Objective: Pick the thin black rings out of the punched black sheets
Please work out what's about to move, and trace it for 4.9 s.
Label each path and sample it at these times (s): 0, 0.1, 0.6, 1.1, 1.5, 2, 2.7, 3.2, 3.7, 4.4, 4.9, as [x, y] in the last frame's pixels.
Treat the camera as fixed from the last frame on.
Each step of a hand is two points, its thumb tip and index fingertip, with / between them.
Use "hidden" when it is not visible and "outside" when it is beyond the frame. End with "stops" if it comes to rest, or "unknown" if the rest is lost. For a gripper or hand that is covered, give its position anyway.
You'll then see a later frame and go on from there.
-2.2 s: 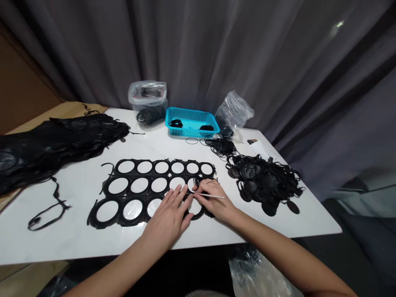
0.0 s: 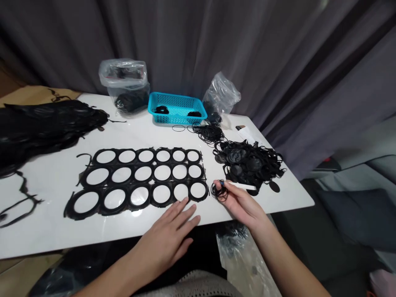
white pen-like picking tool: [240, 186] [236, 189] [223, 188] [211, 193] [201, 198] [201, 207] [185, 196] [184, 197] [164, 201] [154, 225] [138, 186]
bunch of thin black rings: [219, 191] [217, 193] [207, 181] [200, 191] [191, 191] [185, 191] [175, 197] [173, 198] [150, 199] [140, 198] [127, 200]
left hand: [188, 236]/[201, 220] [187, 236]/[201, 220] [178, 226]/[180, 207] [180, 228]/[181, 208] [178, 228]/[183, 212] [177, 228]/[184, 212] [157, 234]/[159, 214] [137, 245]/[150, 226] [130, 244]/[137, 225] [134, 242]/[141, 226] [115, 246]/[118, 227]
right hand: [223, 183]/[225, 182] [221, 185]/[223, 185] [203, 189]/[207, 194] [190, 197]/[193, 200] [183, 202]/[184, 205] [182, 205]/[184, 209] [164, 202]/[168, 207] [163, 203]/[166, 207] [142, 208]/[145, 212] [144, 203]/[145, 209] [118, 205]/[125, 206]

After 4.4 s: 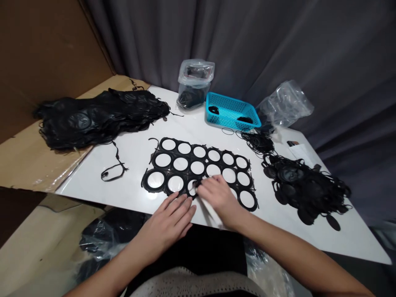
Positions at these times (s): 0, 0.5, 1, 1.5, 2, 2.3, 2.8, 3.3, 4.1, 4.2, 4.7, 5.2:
white pen-like picking tool: [210, 211] [202, 173] [197, 187] [198, 167] [177, 175] [176, 181] [173, 194] [221, 141] [270, 160] [279, 139] [292, 116] [279, 119]
bunch of thin black rings: [198, 183] [191, 182] [180, 182] [187, 162] [167, 179] [162, 182] [157, 185] [205, 143] [232, 171] [236, 150] [240, 126] [236, 128]
left hand: [191, 219]/[197, 208] [177, 218]/[180, 202] [175, 220]/[179, 204] [175, 219]/[178, 206] [160, 216]/[165, 200] [159, 216]/[164, 200] [159, 216]/[163, 200] [155, 214]/[160, 198] [225, 170]/[230, 150] [234, 144]/[234, 125] [247, 111]/[237, 98] [242, 111]/[234, 100]
right hand: [202, 189]/[200, 195] [183, 184]/[189, 187] [177, 193]/[179, 197] [192, 162]/[192, 168] [159, 185]/[163, 189] [158, 189]/[161, 194] [157, 195]/[160, 200] [199, 148]/[205, 153] [251, 173]/[253, 174] [263, 148]/[260, 152] [267, 120]/[266, 127] [261, 126]/[261, 132]

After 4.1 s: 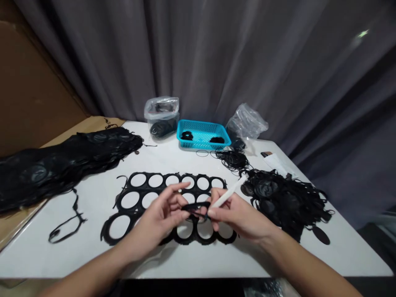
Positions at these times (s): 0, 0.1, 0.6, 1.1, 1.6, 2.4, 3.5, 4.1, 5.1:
white pen-like picking tool: [228, 193] [229, 172] [234, 149] [226, 152] [217, 129] [186, 122] [238, 174] [234, 179] [240, 199]
bunch of thin black rings: [197, 209] [196, 186] [196, 161] [194, 162] [200, 147] [185, 135] [190, 130] [190, 130] hidden
left hand: [188, 210]/[192, 185] [189, 183]/[191, 161] [194, 150]/[190, 135] [192, 149]/[190, 136] [178, 158]/[182, 148] [168, 180]/[180, 166] [213, 205]/[216, 189] [211, 207]/[217, 191] [208, 227]/[218, 209]
right hand: [207, 214]/[216, 210] [211, 186]/[219, 185] [211, 158]/[217, 160] [208, 163]/[215, 165] [200, 140]/[208, 141] [182, 131]/[183, 130] [220, 179]/[222, 182] [219, 183]/[222, 186] [224, 203]/[224, 206]

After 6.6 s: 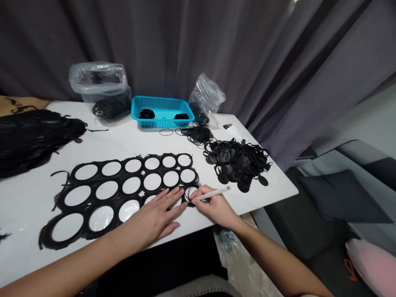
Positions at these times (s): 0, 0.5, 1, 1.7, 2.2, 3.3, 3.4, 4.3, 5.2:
white pen-like picking tool: [212, 193] [210, 198] [230, 163] [192, 202] [188, 230] [186, 178] [186, 178] [185, 188] [181, 158]
small bunch of thin black rings: [191, 195] [190, 195] [211, 165] [182, 203] [173, 200] [170, 180] [170, 180] [171, 180] [167, 162]
left hand: [178, 222]/[188, 206] [177, 222]/[188, 207] [174, 231]/[188, 213] [162, 235]/[171, 215] [159, 235]/[171, 216] [164, 213]/[168, 193] [163, 212]/[168, 193] [163, 212]/[168, 192] [164, 198]/[166, 178]
right hand: [194, 199]/[194, 202] [192, 203]/[195, 209] [213, 161]/[212, 165] [175, 210]/[175, 214] [175, 219]/[169, 218] [171, 187]/[173, 190] [171, 186]/[173, 190] [173, 187]/[173, 190] [167, 166]/[169, 168]

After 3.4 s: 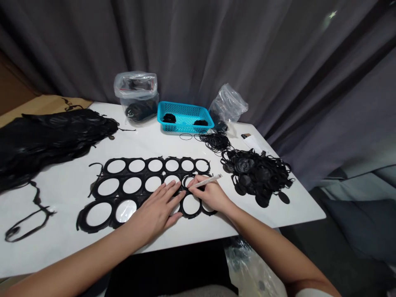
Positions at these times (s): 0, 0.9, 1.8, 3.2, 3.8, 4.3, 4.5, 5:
white pen-like picking tool: [205, 181] [204, 192] [201, 161] [187, 159] [182, 174] [228, 133] [239, 132] [196, 173]
small bunch of thin black rings: [189, 181] [189, 181] [187, 163] [172, 163] [171, 165] [215, 137] [219, 139] hidden
left hand: [181, 212]/[187, 193] [181, 211]/[187, 193] [182, 198]/[185, 179] [168, 194]/[168, 175] [167, 194]/[169, 175] [166, 194]/[168, 177] [166, 193]/[168, 175] [163, 215]/[168, 193]
right hand: [191, 188]/[193, 191] [192, 188]/[191, 192] [187, 168]/[189, 170] [172, 167]/[175, 170] [170, 175]/[171, 179] [212, 135]/[218, 138] [223, 132]/[229, 136] [178, 177]/[182, 179]

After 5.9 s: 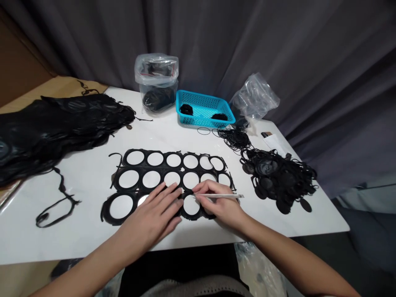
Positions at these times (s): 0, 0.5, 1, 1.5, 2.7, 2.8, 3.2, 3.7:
white pen-like picking tool: [218, 196] [222, 216] [216, 214] [229, 171] [191, 205] [192, 205] [187, 237] [206, 151]
few thin black rings: hidden hidden hidden [213, 174] [173, 208] [173, 209] [171, 209] [187, 165]
left hand: [180, 217]/[185, 203] [177, 238]/[186, 218] [182, 240]/[191, 220] [179, 237]/[190, 220] [160, 243]/[169, 226] [160, 243]/[170, 226] [160, 243]/[170, 225] [164, 233]/[170, 217]
right hand: [197, 196]/[200, 199] [200, 214]/[202, 219] [197, 216]/[201, 219] [220, 171]/[218, 175] [172, 216]/[178, 222] [172, 216]/[178, 222] [169, 232]/[167, 236] [188, 157]/[193, 161]

